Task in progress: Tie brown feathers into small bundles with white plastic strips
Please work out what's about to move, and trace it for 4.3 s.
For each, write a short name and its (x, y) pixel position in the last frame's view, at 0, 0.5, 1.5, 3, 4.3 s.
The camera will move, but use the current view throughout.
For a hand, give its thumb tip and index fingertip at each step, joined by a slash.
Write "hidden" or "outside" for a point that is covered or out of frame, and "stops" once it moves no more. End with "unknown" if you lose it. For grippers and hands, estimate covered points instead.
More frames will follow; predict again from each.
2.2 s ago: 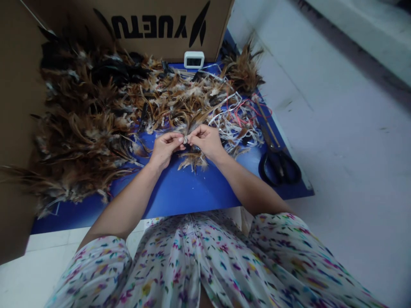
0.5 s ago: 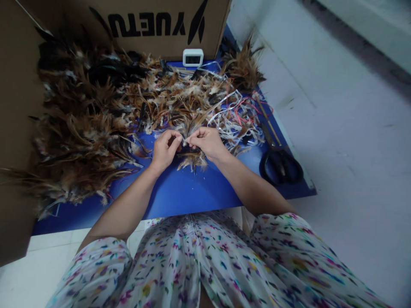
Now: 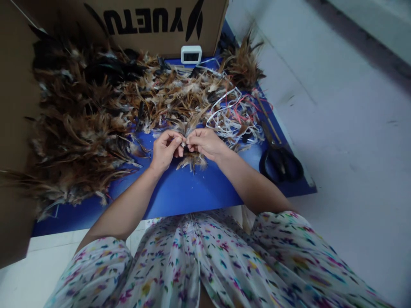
left hand: (183, 137)/(180, 139) (185, 138)/(180, 140) (189, 141)/(180, 139) (192, 144)/(186, 144) (189, 145)/(179, 142)

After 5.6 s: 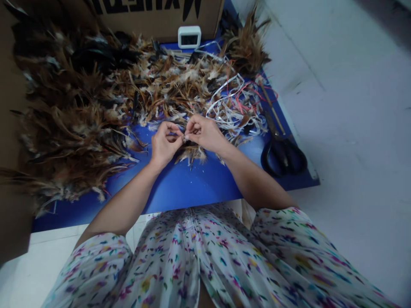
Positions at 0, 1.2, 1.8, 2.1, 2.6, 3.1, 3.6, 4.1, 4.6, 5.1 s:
small brown feather bundle: (184, 138) (185, 137) (185, 136) (185, 135) (186, 134) (187, 134) (187, 134) (187, 131) (187, 127) (188, 121)

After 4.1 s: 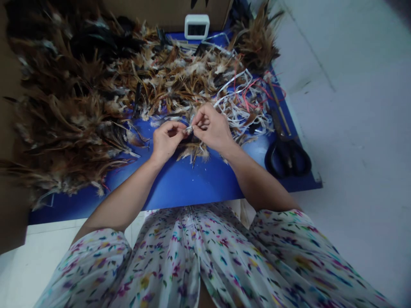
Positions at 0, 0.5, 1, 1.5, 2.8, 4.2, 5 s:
small brown feather bundle: (190, 127) (191, 123) (192, 116) (192, 116) stops
right hand: (195, 128)/(197, 124) (194, 127)/(197, 124) (192, 128)/(195, 124) (189, 129)/(195, 123) (190, 127)/(197, 121) (190, 129)/(194, 127) (191, 130)/(191, 130)

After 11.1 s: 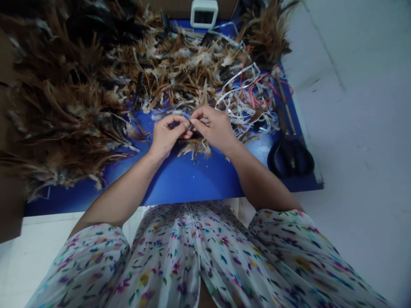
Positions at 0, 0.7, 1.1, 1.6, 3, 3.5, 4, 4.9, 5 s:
small brown feather bundle: (191, 122) (192, 125) (193, 127) (193, 128) stops
left hand: (192, 121)/(186, 124) (195, 121)/(186, 123) (195, 124)/(186, 124) (196, 125)/(185, 125) (199, 131)/(190, 128) (199, 129)/(190, 128) (200, 131)/(190, 129) (198, 125)/(186, 127) (197, 124)/(185, 127)
right hand: (192, 121)/(192, 122) (188, 117)/(193, 119) (189, 119)/(193, 121) (188, 123)/(194, 118) (185, 126)/(195, 120) (186, 124)/(192, 119) (194, 128)/(186, 128) stops

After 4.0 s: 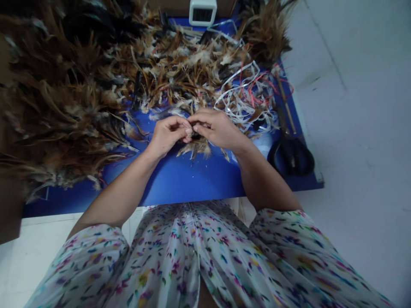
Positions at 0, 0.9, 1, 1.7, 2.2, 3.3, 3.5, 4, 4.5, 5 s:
left hand: (198, 131)/(189, 129) (197, 124)/(185, 126) (196, 123)/(184, 127) (189, 126)/(182, 126) stops
right hand: (193, 128)/(185, 128) (194, 125)/(194, 128) (194, 126)/(194, 128) (190, 126)/(190, 130) stops

